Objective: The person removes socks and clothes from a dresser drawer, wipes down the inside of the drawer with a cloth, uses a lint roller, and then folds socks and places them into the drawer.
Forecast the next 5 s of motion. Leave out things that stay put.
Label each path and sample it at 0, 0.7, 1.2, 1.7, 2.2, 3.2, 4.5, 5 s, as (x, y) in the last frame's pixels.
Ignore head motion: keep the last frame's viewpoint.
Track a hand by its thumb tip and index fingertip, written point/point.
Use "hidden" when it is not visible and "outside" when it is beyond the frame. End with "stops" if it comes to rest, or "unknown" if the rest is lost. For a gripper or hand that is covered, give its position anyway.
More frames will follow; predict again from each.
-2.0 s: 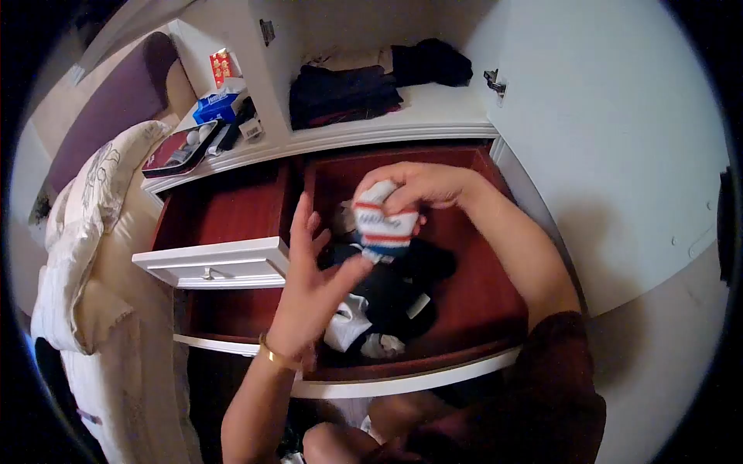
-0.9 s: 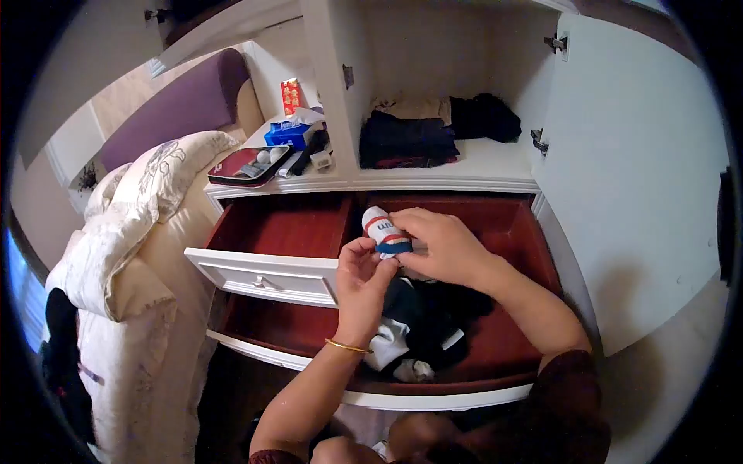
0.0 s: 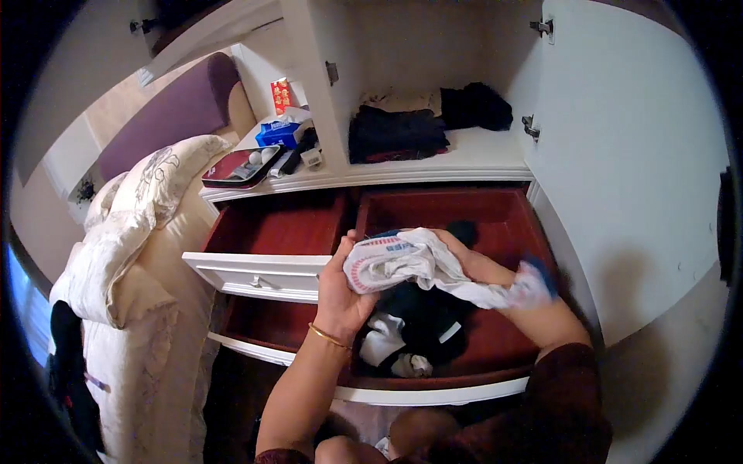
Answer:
white socks with red and blue stripes: (418, 262) (404, 275) (393, 274) (399, 246) (377, 250) (369, 246) (336, 254) (360, 257)
dark rolled socks: (462, 232) (462, 232) (462, 232) (462, 232) (462, 232) (462, 232) (453, 220) (427, 227)
left hand: (339, 237)/(357, 228) (403, 259)/(374, 222) (364, 252)/(357, 237) (361, 241)/(352, 218) (375, 253)/(366, 227) (375, 246)/(360, 222) (332, 240)/(334, 239) (354, 242)/(364, 234)
right hand: (415, 228)/(390, 238) (387, 217)/(383, 233) (411, 311)/(401, 298) (439, 235)/(420, 220) (382, 276)/(366, 243) (397, 260)/(374, 236) (458, 209)/(460, 201) (426, 201)/(415, 205)

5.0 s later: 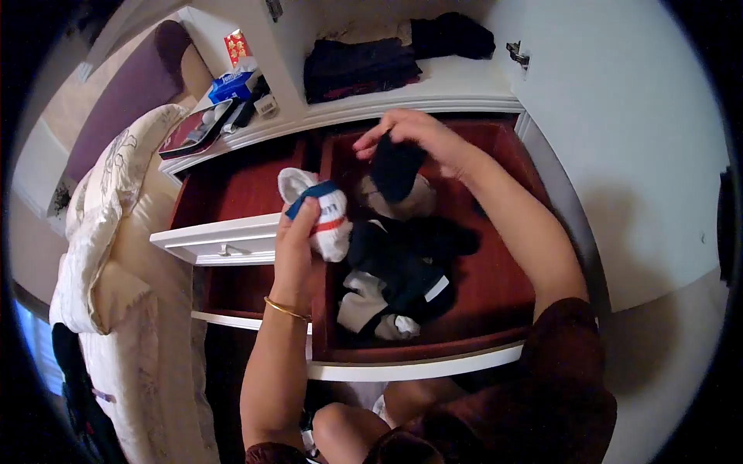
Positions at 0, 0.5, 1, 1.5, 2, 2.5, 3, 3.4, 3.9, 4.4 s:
white socks with red and blue stripes: (318, 212) (284, 218) (293, 215) (283, 212) (283, 217) (325, 436) (360, 322) hidden hidden hidden
dark rolled socks: (395, 168) (306, 197) (322, 198) (305, 197) (306, 198) (340, 413) (343, 307) hidden hidden hidden
small dark sock: (477, 208) (497, 211) (375, 245) hidden hidden hidden hidden hidden hidden hidden
bunch of dark socks with a flat white sock: (392, 273) (392, 273) (397, 281) (402, 242) (450, 138) (460, 151) (530, 234) (530, 277) (398, 291) (380, 285)
wide white drawer with red interior: (424, 246) (424, 246) (424, 246) (424, 246) (424, 246) (439, 261) (416, 214) (423, 185) stops
left hand: (307, 196)/(322, 183) (255, 199)/(279, 189) (268, 196)/(291, 192) (252, 195)/(283, 191) (247, 200)/(281, 180) (336, 438)/(336, 392) (361, 328)/(349, 285) (376, 336)/(373, 304) (381, 339)/(374, 321) (377, 338)/(371, 318)
right hand: (393, 136)/(380, 141) (483, 226)/(479, 186) (380, 278)/(380, 226) (406, 203)/(393, 182) (483, 97)/(480, 75) (525, 87)/(509, 77) (497, 210)/(485, 199) (547, 281)/(541, 274) (404, 279)/(404, 263) (378, 274)/(393, 246)

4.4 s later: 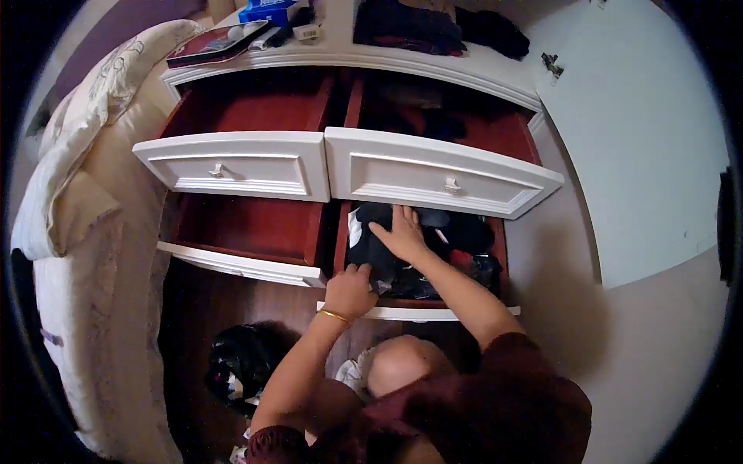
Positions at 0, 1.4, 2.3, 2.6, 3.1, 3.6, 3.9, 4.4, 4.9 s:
bunch of black socks with a crumpled white sock: (418, 123) (418, 123) (418, 123) (406, 249) (391, 245) (398, 260) (392, 263) (447, 148) (396, 70)
wide white drawer with red interior: (443, 145) (443, 145) (452, 181) (461, 197) (455, 201) (448, 203) (450, 202) (479, 192) (479, 192)
left hand: (369, 292)/(365, 270) (394, 283)/(409, 250) (425, 337)/(433, 317) (446, 316)/(434, 284) (438, 321)/(434, 294) (439, 318)/(435, 292) (436, 322)/(435, 295) (432, 303)/(370, 193) (328, 121)/(410, 142)
right hand: (378, 226)/(397, 202) (417, 250)/(414, 233) (474, 207)/(482, 214) (453, 222)/(439, 191) (412, 203)/(390, 176) (432, 228)/(380, 213) (406, 284)/(374, 280) (455, 117)/(437, 107) (464, 7)/outside

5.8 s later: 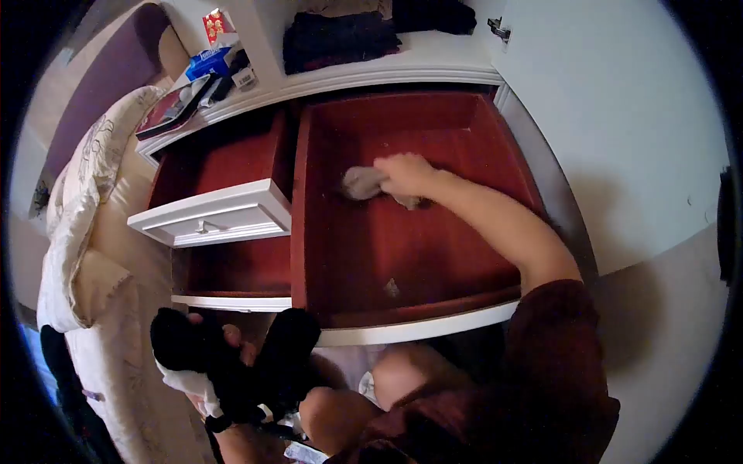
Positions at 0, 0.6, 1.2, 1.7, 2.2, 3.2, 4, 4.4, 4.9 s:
bunch of black socks with a crumpled white sock: (232, 365) (336, 357) (324, 277) (421, 279) (423, 271) (423, 271) hidden hidden hidden
beige socks: (377, 183) (430, 347) (447, 274) (450, 294) (461, 272) (461, 272) hidden hidden hidden
wide white drawer with red interior: (412, 215) (408, 215) (408, 174) (408, 174) (408, 174) (408, 174) (408, 174) (406, 163) (405, 159)
left hand: (162, 339)/(183, 312) (342, 383)/(339, 332) (342, 304)/(317, 256) (412, 285)/(422, 267) (413, 293)/(428, 268) (361, 318)/(356, 281) (367, 259)/(365, 210) (375, 227)/(354, 181) (366, 198)/(356, 156)
right hand: (384, 186)/(383, 173) (452, 352)/(462, 310) (475, 279)/(464, 255) (456, 294)/(460, 295) (482, 281)/(485, 267) (439, 307)/(444, 304) (407, 233)/(410, 218) (399, 256)/(399, 243) (380, 303)/(369, 295)

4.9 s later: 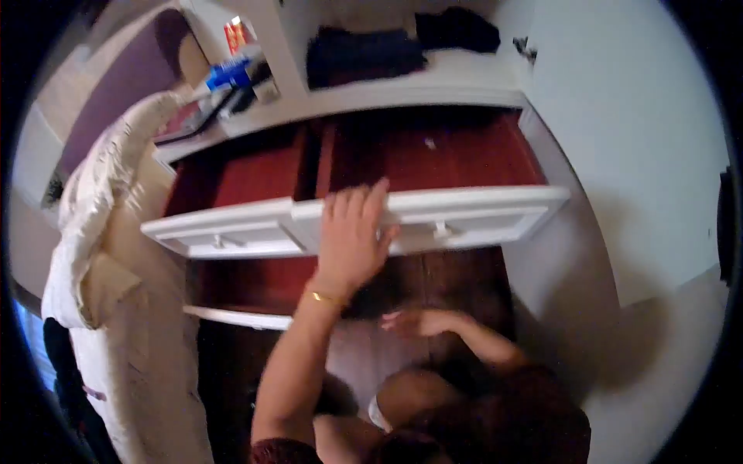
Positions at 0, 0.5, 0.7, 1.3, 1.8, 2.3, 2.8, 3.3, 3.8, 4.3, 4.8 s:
wide white drawer with red interior: (430, 183) (430, 166) (430, 175) (438, 233) (434, 245) stops
small white paper scrap: (430, 144) (430, 144) (430, 144) (430, 144) (430, 144) (440, 215) (310, 238) (360, 228) hidden hidden hidden
small folded paper scrap: hidden hidden hidden (410, 313) (410, 313) (410, 313) (410, 313) (410, 313) (382, 275) (342, 220) (342, 237)
left hand: (393, 226)/(384, 181) (364, 195)/(370, 164) (384, 215)/(373, 185) (392, 367)/(381, 345) (394, 378)/(384, 357) (391, 383)/(384, 357) (325, 246)/(302, 213) (322, 243)/(316, 234) (345, 223)/(351, 217) (348, 227)/(345, 218) (347, 238)/(350, 239)
right hand: (399, 328)/(387, 319) (438, 312)/(432, 287) (483, 287)/(470, 261) (445, 175)/(428, 168) (433, 179)/(419, 176) (445, 218)/(444, 213) (322, 236)/(318, 232) (374, 294)/(366, 292) (396, 287)/(397, 288) (352, 220)/(349, 216) (420, 212)/(417, 204)

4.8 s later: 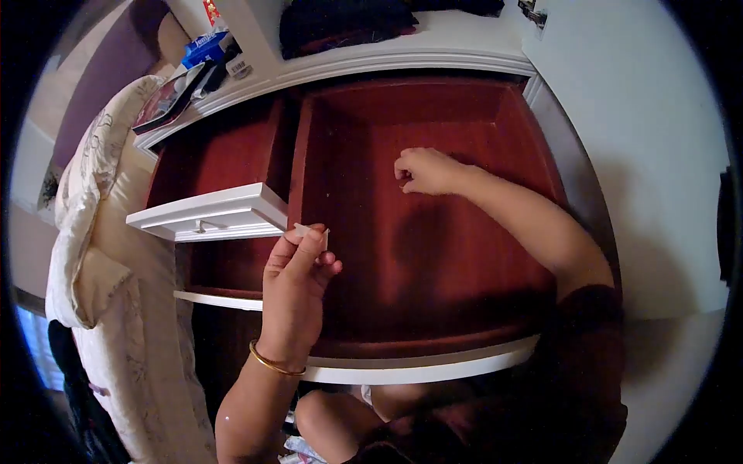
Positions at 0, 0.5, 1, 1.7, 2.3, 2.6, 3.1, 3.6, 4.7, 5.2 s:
small folded paper scrap: (304, 231) (319, 232) hidden hidden hidden hidden hidden hidden hidden hidden
white cloth: hidden hidden hidden hidden hidden hidden hidden hidden (193, 382) (389, 248)
left hand: (311, 231)/(316, 232) (324, 238)/(332, 236) (304, 239)/(316, 228) (242, 238)/(265, 253) (234, 241)/(260, 262) (206, 238)/(232, 251) (191, 386)/(200, 379) outside (204, 387)/(207, 385) (204, 381)/(221, 382)
right hand: (409, 188)/(406, 179) (365, 182)/(369, 181) (313, 245)/(308, 238) (338, 170)/(340, 165) (334, 191)/(340, 187) (252, 193)/(253, 186) (213, 422)/(195, 419) (288, 372)/(294, 367) (182, 416)/(151, 395) (390, 110)/(441, 93)

